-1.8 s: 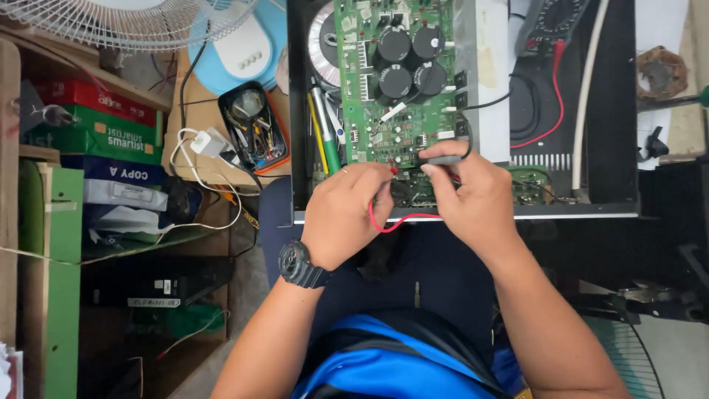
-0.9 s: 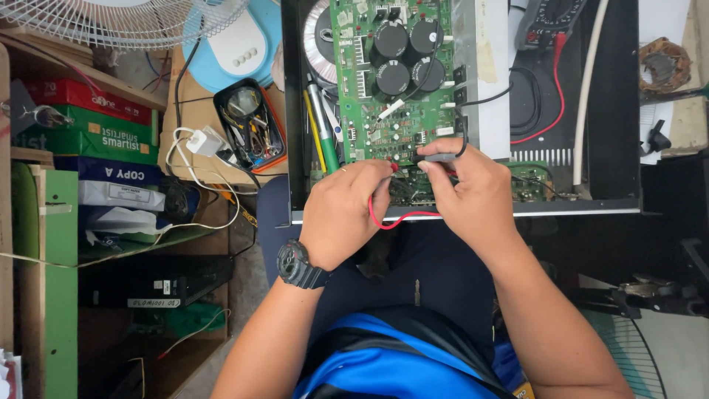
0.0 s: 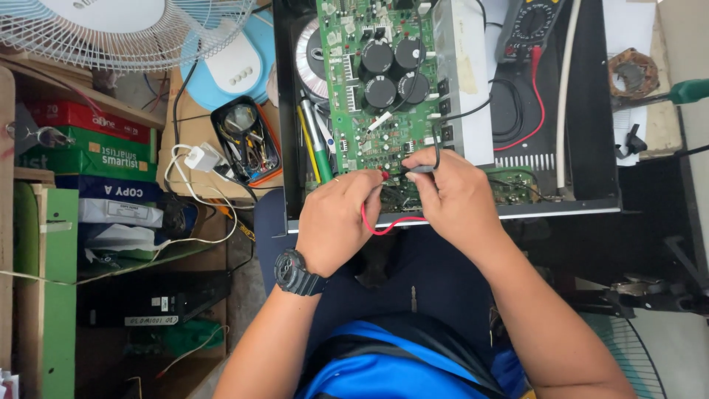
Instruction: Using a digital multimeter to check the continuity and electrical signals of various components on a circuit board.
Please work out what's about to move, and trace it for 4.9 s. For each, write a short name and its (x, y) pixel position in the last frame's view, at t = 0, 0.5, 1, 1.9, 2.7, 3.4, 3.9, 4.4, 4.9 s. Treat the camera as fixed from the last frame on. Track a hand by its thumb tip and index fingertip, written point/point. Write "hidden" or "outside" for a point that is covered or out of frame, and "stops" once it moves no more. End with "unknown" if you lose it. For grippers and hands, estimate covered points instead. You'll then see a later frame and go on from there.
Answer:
red multimeter probe: (378, 184) (378, 183) (378, 184) (378, 183) (379, 182) (350, 199) (357, 195) (359, 191) (348, 193)
black and grey multimeter probe: (420, 170) (420, 170) (420, 170) (421, 168) (419, 169) (422, 167) (427, 158) (437, 146) (458, 146)
left hand: (375, 188)/(381, 183) (377, 189)/(382, 181) (377, 189)/(382, 181) (376, 189)/(382, 181) (376, 189)/(382, 182) (358, 196)/(363, 192) (359, 195)/(360, 192) (361, 196)/(363, 192) (353, 194)/(353, 187)
right hand: (414, 169)/(408, 164) (415, 170)/(408, 165) (415, 169)/(408, 164) (413, 169)/(408, 164) (414, 170)/(406, 165) (411, 171)/(407, 163) (415, 164)/(412, 155) (423, 149)/(424, 144) (446, 144)/(453, 136)

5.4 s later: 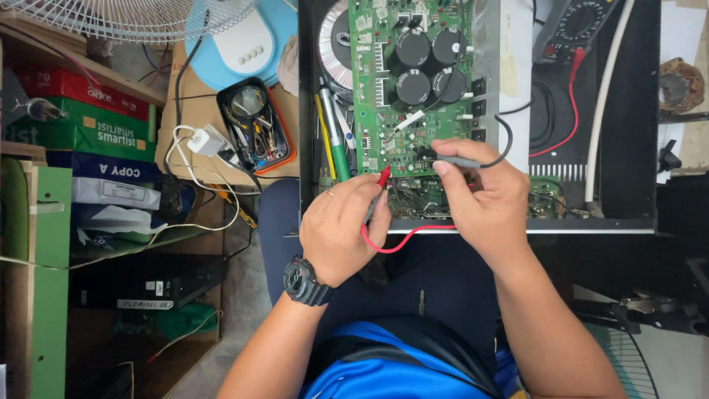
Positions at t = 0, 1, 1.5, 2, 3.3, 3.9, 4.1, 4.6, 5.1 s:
black and grey multimeter probe: (455, 161) (436, 173) (449, 165) (457, 157) (446, 151) (426, 128) (418, 123) (409, 127) (425, 121)
left hand: (382, 194)/(381, 187) (389, 208)/(389, 203) (385, 202)/(387, 199) (384, 199)/(387, 190) (385, 194)/(387, 183) (384, 194)/(386, 182) stops
right hand: (442, 160)/(439, 151) (424, 171)/(419, 159) (439, 163)/(434, 151) (449, 162)/(444, 150) (433, 151)/(431, 137) (418, 135)/(410, 119) (411, 127)/(401, 115) (403, 129)/(393, 118) (417, 122)/(410, 113)

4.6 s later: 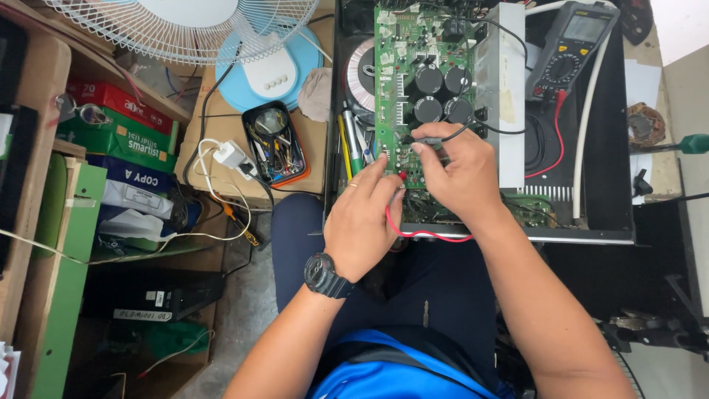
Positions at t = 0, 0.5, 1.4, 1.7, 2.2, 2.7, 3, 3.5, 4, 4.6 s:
red multimeter probe: (397, 188) (398, 190) (384, 135) (388, 137) (390, 137) (385, 134) stops
black and grey multimeter probe: (427, 140) (440, 136) (445, 145) (444, 145) (444, 146) (439, 150) stops
left hand: (400, 190)/(399, 180) (401, 192)/(400, 184) (392, 133)/(396, 128) (397, 136)/(399, 130) (399, 135)/(400, 130) (397, 133)/(398, 128) (396, 133)/(397, 128) (396, 134)/(397, 128) stops
right hand: (421, 141)/(414, 131) (433, 136)/(427, 129) (437, 146)/(432, 135) (436, 147)/(431, 135) (434, 148)/(431, 138) (432, 149)/(424, 140) (430, 149)/(423, 140) (427, 154)/(421, 144) stops

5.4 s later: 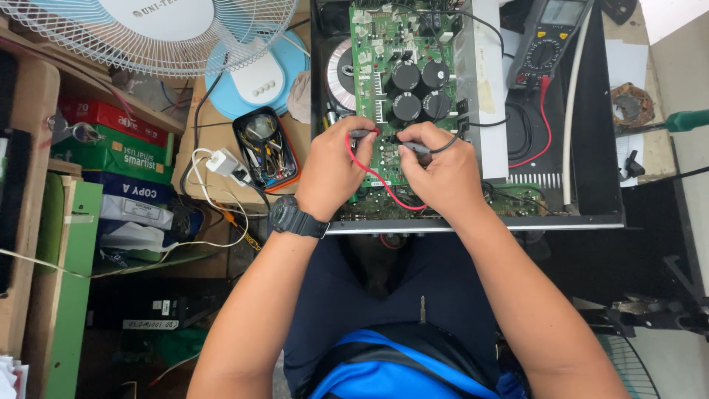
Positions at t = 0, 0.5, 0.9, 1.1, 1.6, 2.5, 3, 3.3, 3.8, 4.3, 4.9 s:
black and grey multimeter probe: (414, 146) (414, 146) (415, 143) (420, 141) (418, 142) (416, 140) (422, 130) (420, 132) (419, 133) (419, 133) (412, 136)
right hand: (406, 146)/(399, 139) (404, 148)/(399, 139) (406, 147)/(401, 139) (412, 147)/(408, 141) (410, 146)/(403, 139) (410, 145)/(402, 138) (411, 133)/(409, 129) (409, 133)/(406, 129) (408, 133)/(405, 129) (408, 133)/(404, 129) (402, 132)/(400, 126)

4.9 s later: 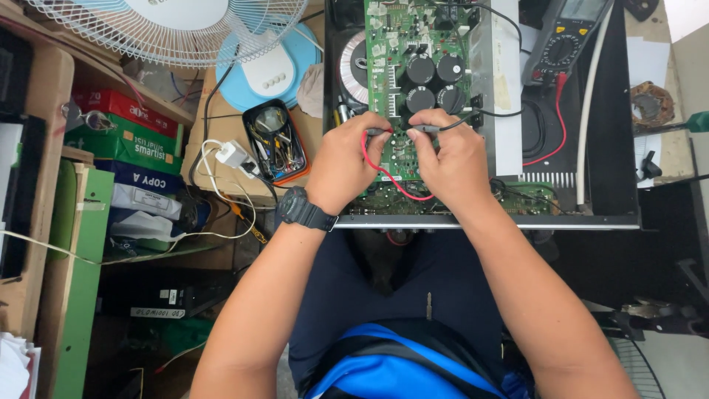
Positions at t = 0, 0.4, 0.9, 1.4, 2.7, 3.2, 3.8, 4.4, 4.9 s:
black and grey multimeter probe: (425, 130) (424, 128) (424, 129) (423, 130) (422, 130) (421, 131) (429, 130) (658, 48) (557, 53)
right hand: (415, 126)/(413, 119) (413, 127)/(411, 122) (412, 128)/(410, 124) (415, 128)/(410, 123) (415, 128)/(410, 124) (413, 128)/(409, 124) (419, 128)/(416, 124) (640, 38)/(633, 36) (559, 63)/(567, 58)

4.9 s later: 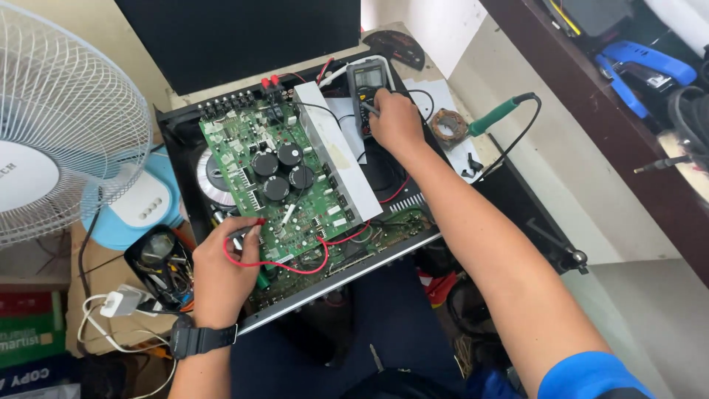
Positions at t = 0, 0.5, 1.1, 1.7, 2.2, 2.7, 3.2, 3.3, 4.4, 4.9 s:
black and grey multimeter probe: (370, 109) (368, 112) (366, 111) (318, 179) (290, 185) (276, 197) (275, 201) (275, 201) (274, 204) (291, 189)
right hand: (375, 114)/(378, 109) (375, 117)/(377, 108) (373, 113)/(374, 107) (307, 160)/(299, 185) (276, 197)/(270, 189) (269, 203)/(262, 200) (269, 203)/(262, 203) (271, 205)/(264, 203) (273, 204)/(268, 209) (279, 198)/(276, 193)

